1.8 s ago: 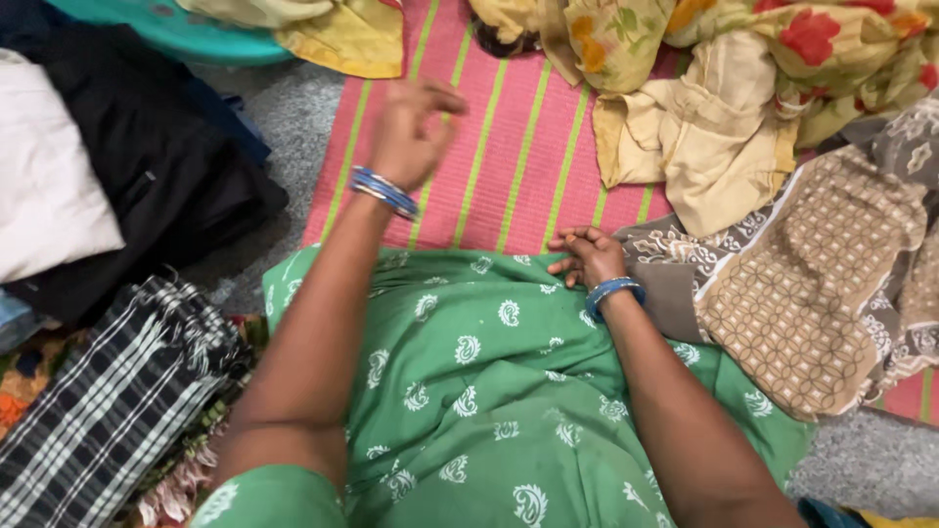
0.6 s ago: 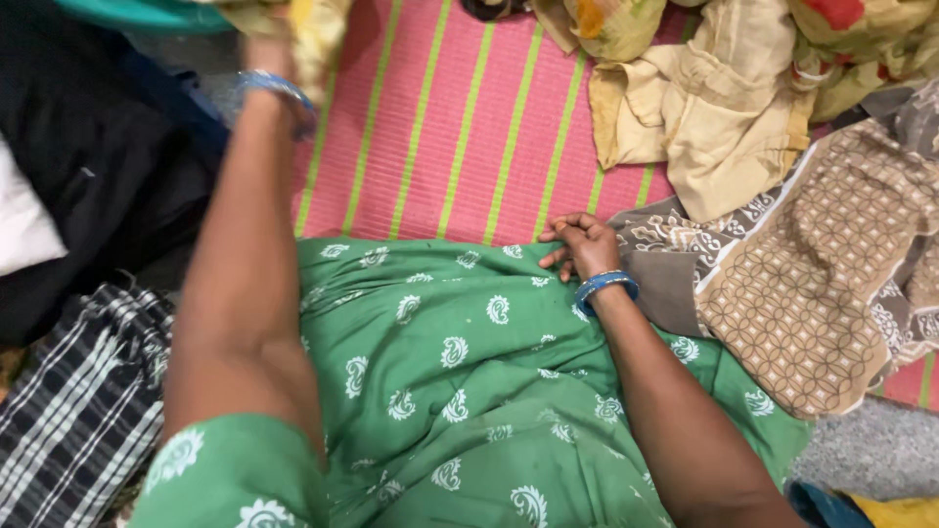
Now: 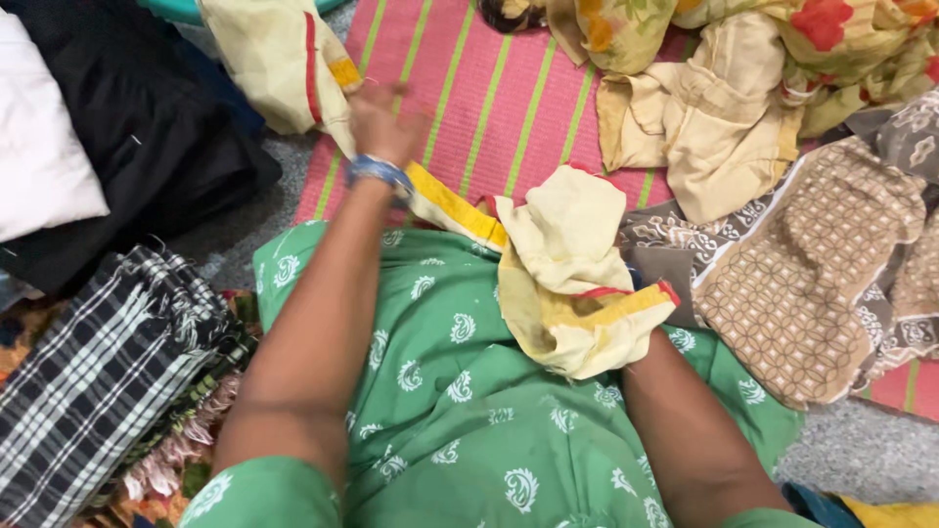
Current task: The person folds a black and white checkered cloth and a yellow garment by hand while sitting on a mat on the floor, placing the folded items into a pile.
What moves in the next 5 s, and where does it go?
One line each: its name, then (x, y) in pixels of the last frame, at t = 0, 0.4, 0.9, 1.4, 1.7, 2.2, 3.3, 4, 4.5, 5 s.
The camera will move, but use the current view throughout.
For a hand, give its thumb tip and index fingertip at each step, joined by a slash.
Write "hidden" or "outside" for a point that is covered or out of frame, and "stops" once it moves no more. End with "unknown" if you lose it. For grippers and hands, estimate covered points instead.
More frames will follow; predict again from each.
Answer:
yellow blouse with red trim: (491, 227) (476, 208) (480, 212) (472, 207) (487, 202) (494, 199) (513, 223) (502, 201) hidden hidden
teal plastic laundry basket: (176, 9) (176, 9) (176, 9) (176, 9) (176, 9) (176, 9) (176, 9) (173, 60) hidden hidden
left hand: (428, 118)/(407, 93) (380, 92)/(357, 56) (355, 98)/(326, 77) (321, 17)/(323, 5) (387, 115)/(399, 108) (398, 91)/(412, 83) (445, 228)/(444, 222) (328, 55)/(314, 30) unknown
right hand: (535, 220)/(527, 212) (512, 217)/(504, 208) (533, 217)/(525, 209) (537, 219)/(529, 212) (540, 220)/(533, 213) (537, 220)/(530, 214) (534, 218)/(527, 211) (538, 213)/(533, 208) (542, 213)/(537, 210) (545, 219)/(540, 216)

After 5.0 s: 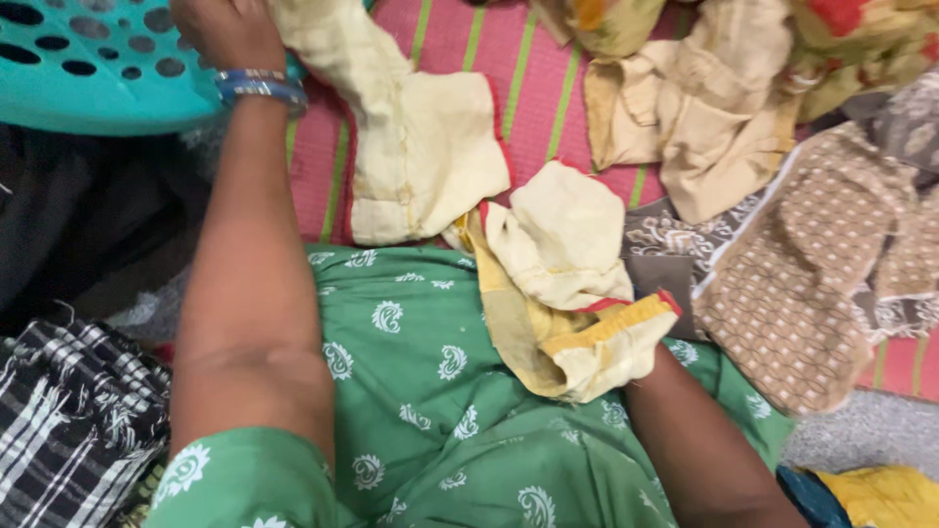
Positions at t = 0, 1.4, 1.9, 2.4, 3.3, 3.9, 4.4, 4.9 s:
yellow blouse with red trim: hidden (531, 221) (491, 206) (531, 242) (572, 255) (557, 239) (550, 251) (550, 249)
right hand: (546, 236)/(535, 224) (610, 234)/(615, 199) (600, 273)/(612, 249) (765, 291)/(757, 272) (812, 302)/(827, 272) (735, 279)/(753, 246) (723, 293)/(742, 243) (751, 294)/(759, 256)

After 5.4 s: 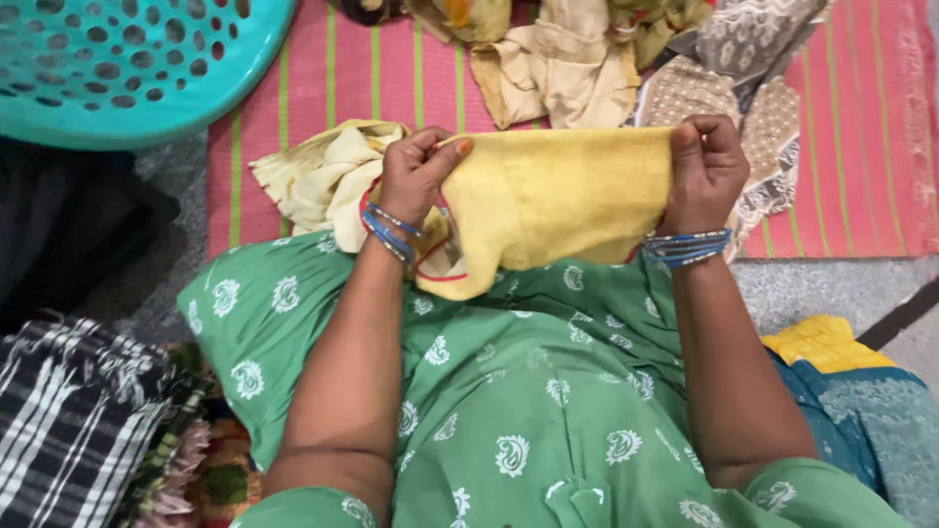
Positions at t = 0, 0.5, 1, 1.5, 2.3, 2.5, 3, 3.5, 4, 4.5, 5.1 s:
yellow blouse with red trim: (491, 198) (526, 166) (524, 189) (469, 190) (498, 166) (515, 154) (494, 165) (504, 152) (539, 154) (528, 157) (539, 166)
left hand: (465, 148)/(464, 155) (472, 164)/(461, 150) (495, 208)/(485, 197) (504, 205)/(496, 190) (484, 200)/(479, 168) (466, 180)/(464, 145) (447, 186)/(446, 166) (468, 187)/(488, 155) (464, 210)/(459, 207) (450, 170)/(436, 123) (482, 150)/(479, 144)
right hand: (684, 127)/(683, 138) (756, 105)/(782, 98) (722, 103)/(723, 104) (540, 191)/(532, 165) (618, 142)/(620, 122) (685, 109)/(684, 104) (510, 211)/(500, 183) (532, 186)/(526, 153) (661, 119)/(658, 114) (545, 212)/(529, 187) (511, 244)/(491, 237)

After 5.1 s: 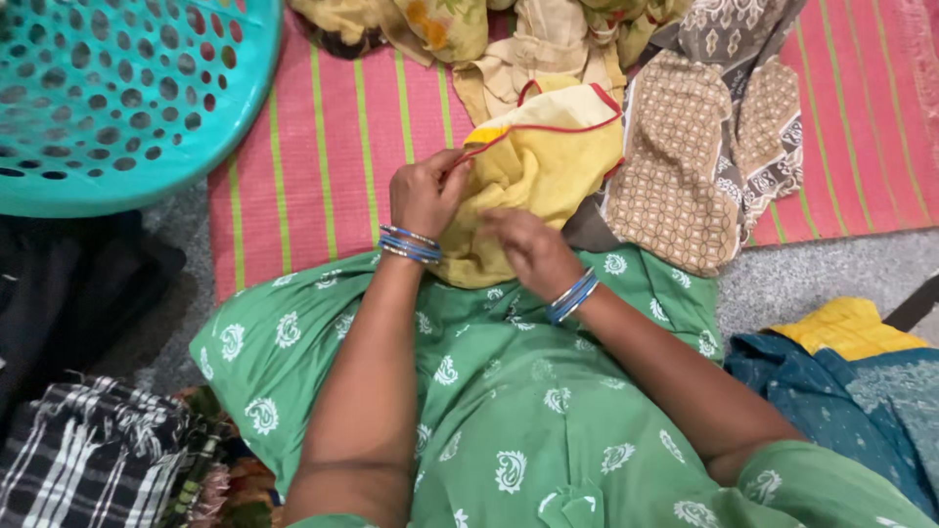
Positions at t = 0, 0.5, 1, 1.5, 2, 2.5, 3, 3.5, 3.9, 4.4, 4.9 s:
yellow blouse with red trim: (528, 176) (557, 190) (541, 180) (526, 181) (523, 177) (521, 183) (516, 177) (521, 176) (520, 176) (498, 172) (495, 170)
left hand: (468, 167)/(466, 160) (621, 322)/(639, 303) (502, 192)/(519, 196) (467, 173)/(483, 174) (455, 169)/(428, 116) (455, 187)/(454, 142) (449, 179)/(451, 145) (435, 166)/(438, 151) (451, 169)/(433, 170) (399, 142)/(396, 141) (408, 142)/(410, 148)
right hand: (508, 256)/(486, 251) (576, 156)/(536, 128) (512, 176)/(475, 163) (554, 203)/(534, 162) (629, 180)/(625, 146) (633, 176)/(637, 142) (617, 191)/(617, 154) (631, 187)/(617, 175) (610, 163)/(599, 152) (540, 228)/(544, 229) (512, 215)/(506, 182)

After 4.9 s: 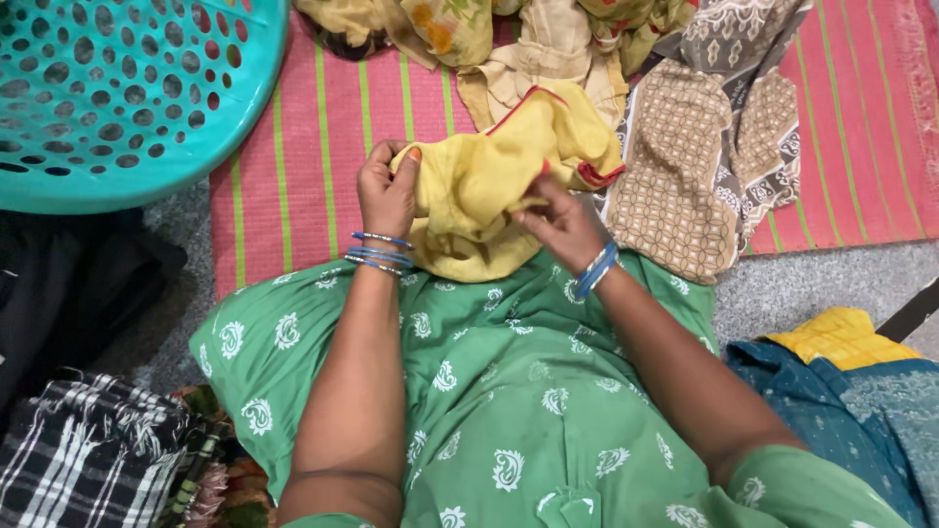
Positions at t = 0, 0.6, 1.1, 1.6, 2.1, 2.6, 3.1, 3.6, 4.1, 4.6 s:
yellow blouse with red trim: (499, 179) (506, 182) (497, 191) (500, 183) (487, 186) (526, 175) (501, 180) (485, 185) (521, 150) (489, 170)
left hand: (415, 151)/(416, 156) (437, 180)/(449, 177) (392, 163)/(400, 155) (398, 162)/(402, 163) (389, 144)/(389, 140) (444, 176)/(455, 192) (417, 202)/(422, 177) (394, 203)/(412, 171) (335, 149)/(298, 113) (382, 156)/(377, 147)
right hand: (516, 223)/(510, 191) (476, 226)/(463, 189) (569, 205)/(573, 208) (556, 223)/(551, 219) (537, 187)/(548, 179) (503, 198)/(502, 183) (502, 202)/(487, 190) (594, 163)/(617, 160) (725, 86)/(743, 75) (648, 165)/(647, 163)

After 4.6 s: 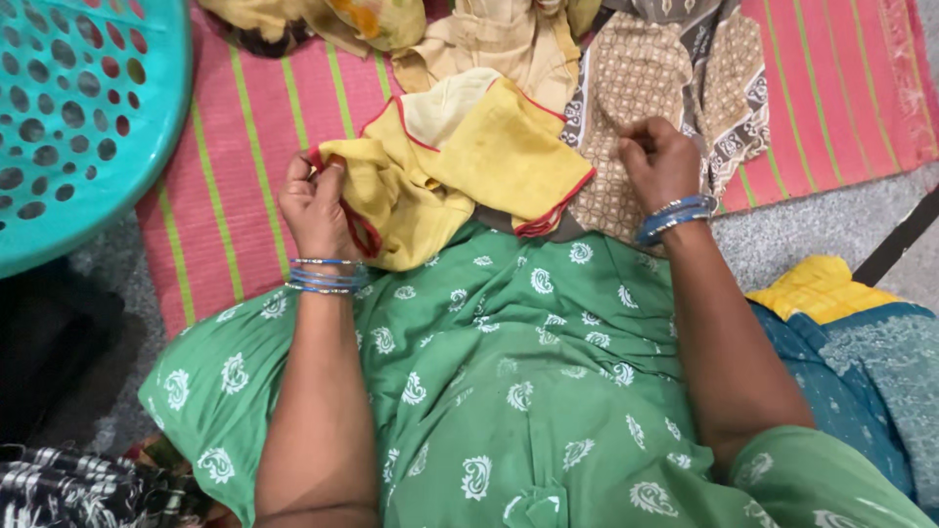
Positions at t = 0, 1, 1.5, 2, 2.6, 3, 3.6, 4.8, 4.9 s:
yellow blouse with red trim: (455, 164) (451, 160) (444, 155) (424, 169) (422, 180) (431, 181) (423, 187) (473, 110) (460, 114)
left hand: (337, 161)/(330, 152) (352, 166)/(341, 127) (397, 164)/(413, 173) (451, 228)/(450, 208) (465, 269)/(473, 258) (348, 163)/(332, 159) (334, 206)/(310, 186) (326, 155)/(331, 141) (335, 155)/(338, 133)
right hand: (625, 142)/(625, 139) (578, 151)/(584, 135) (425, 210)/(414, 183) (507, 147)/(500, 136) (478, 162)/(431, 161) (543, 180)/(548, 168) (456, 211)/(444, 120) (551, 56)/(574, 34) (532, 89)/(560, 68)

